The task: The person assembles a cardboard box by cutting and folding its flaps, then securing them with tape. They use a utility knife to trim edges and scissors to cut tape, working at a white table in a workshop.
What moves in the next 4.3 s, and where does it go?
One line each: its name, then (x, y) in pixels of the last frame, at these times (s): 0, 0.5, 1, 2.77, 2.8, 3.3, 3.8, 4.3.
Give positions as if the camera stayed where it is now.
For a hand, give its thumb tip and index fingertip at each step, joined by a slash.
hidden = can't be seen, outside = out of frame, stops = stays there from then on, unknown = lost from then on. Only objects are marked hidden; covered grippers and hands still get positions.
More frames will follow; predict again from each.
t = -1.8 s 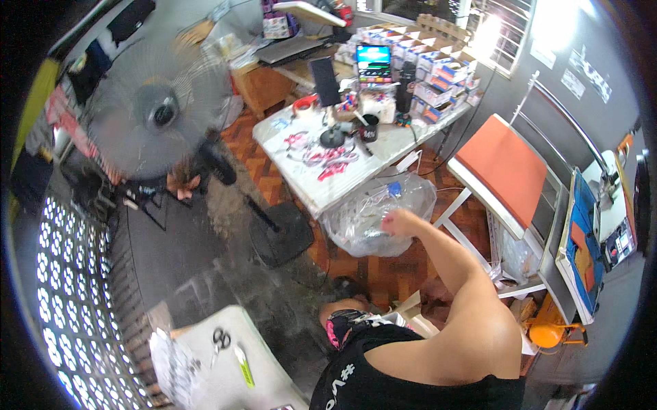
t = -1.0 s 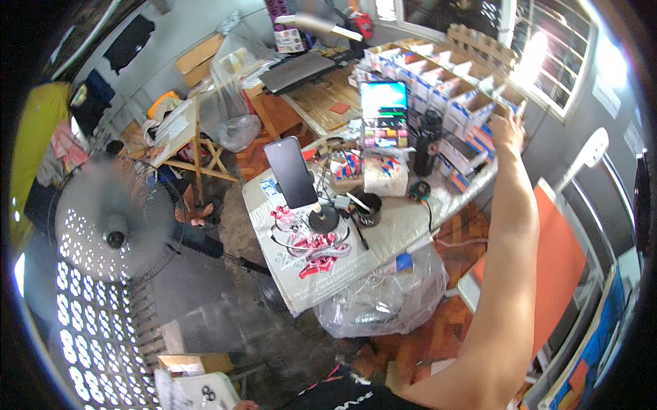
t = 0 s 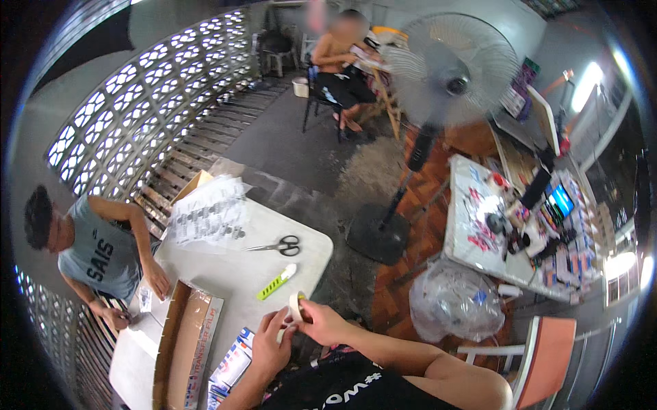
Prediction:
masking tape roll: (298, 306) (269, 345) (283, 372) (254, 301) (253, 300) (261, 304) (262, 302) (262, 321)
slotted cardboard divider, brown on one side: hidden hidden (221, 389) (251, 362) (251, 359) (261, 366) (245, 356) (249, 345)
left hand: (294, 329)/(286, 309) (276, 360)/(268, 357) (287, 384)/(278, 383) (262, 375)/(247, 363) (263, 372)/(249, 361) (274, 366)/(267, 357) (228, 366)/(224, 361) (228, 398)/(217, 392)
right hand: (297, 323)/(294, 308) (280, 366)/(266, 351) (292, 385)/(280, 376) (260, 312)/(249, 303) (259, 311)/(249, 302) (262, 317)/(257, 307) (265, 319)/(260, 305) (271, 338)/(260, 323)

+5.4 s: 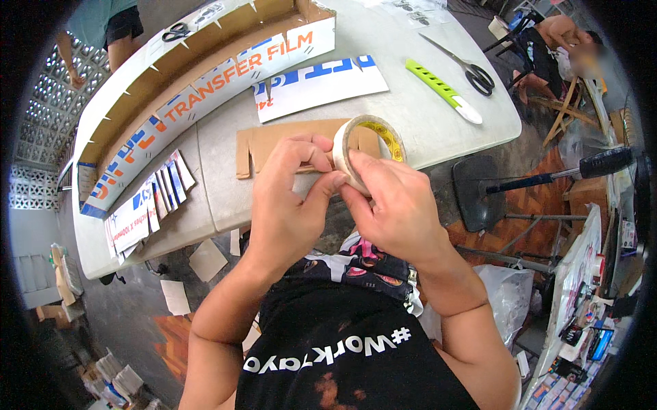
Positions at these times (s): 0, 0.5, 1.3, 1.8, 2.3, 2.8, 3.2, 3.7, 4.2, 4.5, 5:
masking tape roll: (370, 152) (370, 165) (361, 168) (341, 175) (379, 168) (359, 162) (293, 120) (302, 102) (349, 232) (364, 216) (349, 92)
large black-handled scissors: (464, 67) (464, 67) (464, 67) (464, 67) (464, 67) (464, 67) (462, 66) (495, 68) (411, 200) (378, 205) (444, 88)
strip of masking tape: hidden hidden hidden hidden (320, 205) (299, 190) (229, 131) (220, 111) (270, 216) (282, 215) (263, 110)
left hand: (338, 177)/(329, 160) (333, 189)/(330, 165) (318, 188)/(324, 164) (303, 162)/(304, 158) (296, 199)/(295, 202) (230, 169)/(251, 189) (174, 121)/(229, 110) (148, 102)/(188, 108) (214, 192)/(246, 207) (221, 187)/(252, 203) (221, 116)/(268, 97)
right hand: (346, 190)/(350, 156) (343, 197)/(347, 164) (337, 203)/(344, 176) (338, 220)/(344, 180) (372, 204)/(379, 187) (368, 169)/(369, 160) (479, 89)/(476, 77) (468, 107)/(484, 66) (378, 257)/(381, 206) (386, 237)/(388, 198) (403, 113)/(429, 72)

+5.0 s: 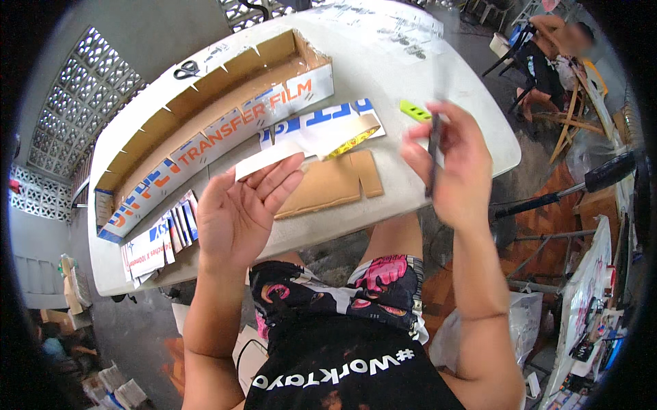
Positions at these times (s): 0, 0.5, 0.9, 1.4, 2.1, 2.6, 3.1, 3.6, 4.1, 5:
masking tape roll: (347, 139) (377, 147) (326, 191) (308, 169) (308, 145) (325, 112) (320, 122) stops
slotted cardboard divider, brown on one side: (326, 184) (326, 184) (326, 184) (326, 184) (326, 184) (326, 184) (326, 184) (326, 184) (326, 184) (313, 186)
large black-handled scissors: (434, 133) (391, 235) (384, 253) (343, 227) (314, 221) (358, 153) (424, 134) (430, 139) stops
strip of masking tape: (267, 160) (315, 141) (292, 135) (257, 138) (232, 162) (237, 172) (283, 208) (321, 264) (316, 209) (319, 211)
left hand: (228, 166)/(272, 146) (255, 154)/(308, 131) (228, 144)/(296, 119) (195, 148)/(257, 124) (177, 185)/(218, 159) (192, 183)/(218, 175) (225, 217)/(240, 224) (274, 262)/(281, 271) (272, 209)/(262, 208) (274, 217)/(263, 214)
right hand: (396, 160)/(422, 116) (402, 282)/(352, 252) (417, 289)/(356, 273) (384, 247)/(315, 250) (333, 242)/(298, 237) (339, 170)/(334, 171) (435, 155)/(442, 141) (347, 253)/(348, 233) (352, 194)/(358, 192) (355, 197)/(363, 192)

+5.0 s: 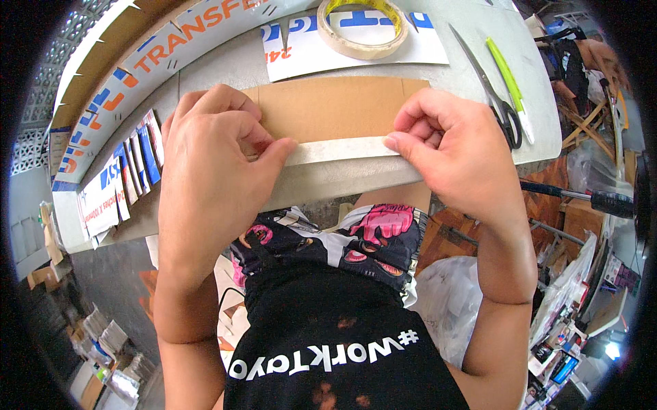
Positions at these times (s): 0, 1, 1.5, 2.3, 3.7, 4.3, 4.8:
masking tape roll: (361, 27) (361, 27) (361, 27) (361, 27) (361, 27) (338, 37) (284, 60)
slotted cardboard divider, brown on one side: (334, 111) (331, 111) (339, 105) (340, 101) (452, 96) (526, 152) (525, 125)
white cardboard piece with blue lettering: (351, 46) (351, 46) (351, 46) (351, 46) (351, 46) (364, 54) (340, 67)
strip of masking tape: (341, 150) (339, 151) (364, 148) (357, 142) (438, 127) (511, 148) (508, 122)
left hand: (270, 151)/(254, 146) (268, 155)/(248, 152) (307, 162)/(332, 139) (275, 174)/(309, 156) (273, 90)/(284, 43) (321, 91)/(330, 68) (271, 112)/(260, 88)
right hand: (395, 139)/(405, 135) (398, 140)/(408, 139) (396, 134)/(405, 132) (416, 125)/(424, 123) (495, 152)/(504, 132) (521, 185)/(524, 163) (523, 166)/(525, 141)

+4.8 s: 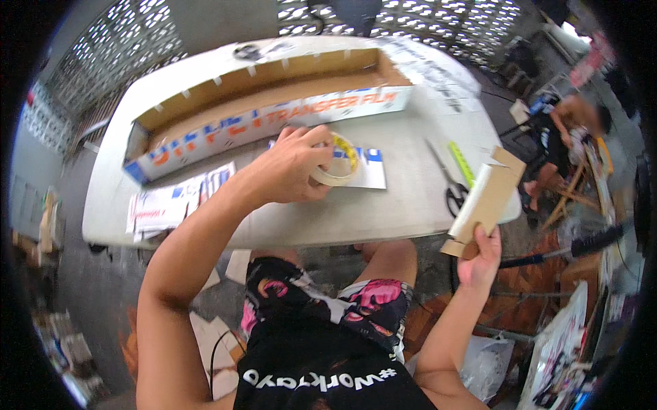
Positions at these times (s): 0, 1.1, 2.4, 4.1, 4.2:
masking tape roll: (333, 159) (186, 197) (126, 166) stops
slotted cardboard divider, brown on one side: (485, 202) (280, 97) (315, 123) (197, 200) (199, 200)
white cardboard piece with blue lettering: (357, 169) (213, 176) hidden hidden hidden
strip of masking tape: (469, 202) (268, 116) (286, 135) (170, 217) (171, 217)
left hand: (315, 189)/(313, 172) (185, 236)/(173, 217) (249, 146)/(264, 123) (134, 157)/(164, 148) (137, 156)/(167, 147)
right hand: (482, 230)/(484, 213) (299, 114)/(302, 102) (332, 157)/(334, 137) (193, 209)/(189, 170) (196, 210)/(190, 171)

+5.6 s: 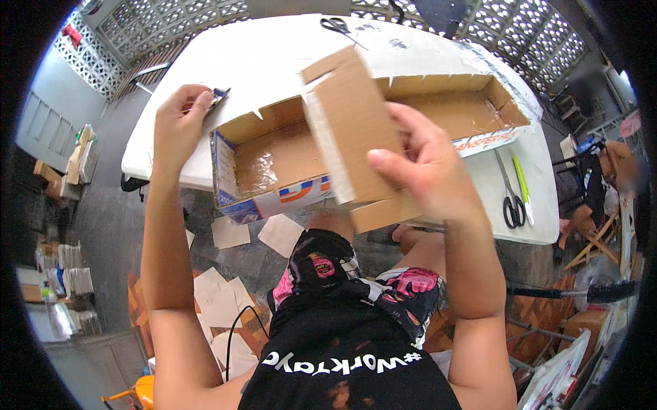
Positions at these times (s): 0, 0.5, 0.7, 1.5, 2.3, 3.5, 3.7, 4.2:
slotted cardboard divider, brown on one side: (354, 138) (363, 149) (357, 149) (393, 127) (546, 163) (556, 187) (520, 180) (396, 144)
strip of masking tape: (328, 147) (337, 159) (331, 158) (368, 139) hidden hidden hidden (406, 171)
long transfer film cardboard box: (375, 138) (342, 154) (353, 154) (360, 146) (393, 120) (460, 142) (439, 163) (397, 152)
stack of printed cardboard pieces: (214, 98) (182, 137) stops
left hand: (207, 93)/(211, 93) (239, 114)/(249, 120) (236, 114)/(246, 117) (238, 110)/(242, 114) (414, 144)/(411, 122) (333, 114)/(341, 103) (313, 104)/(324, 96) (293, 84)/(321, 72)
right hand: (370, 154)/(367, 112) (380, 161)/(378, 98) (372, 156)/(372, 92) (415, 156)/(415, 111) (560, 150)/(558, 146) (576, 166)/(572, 158) (558, 182)/(555, 168) (453, 146)/(432, 124)

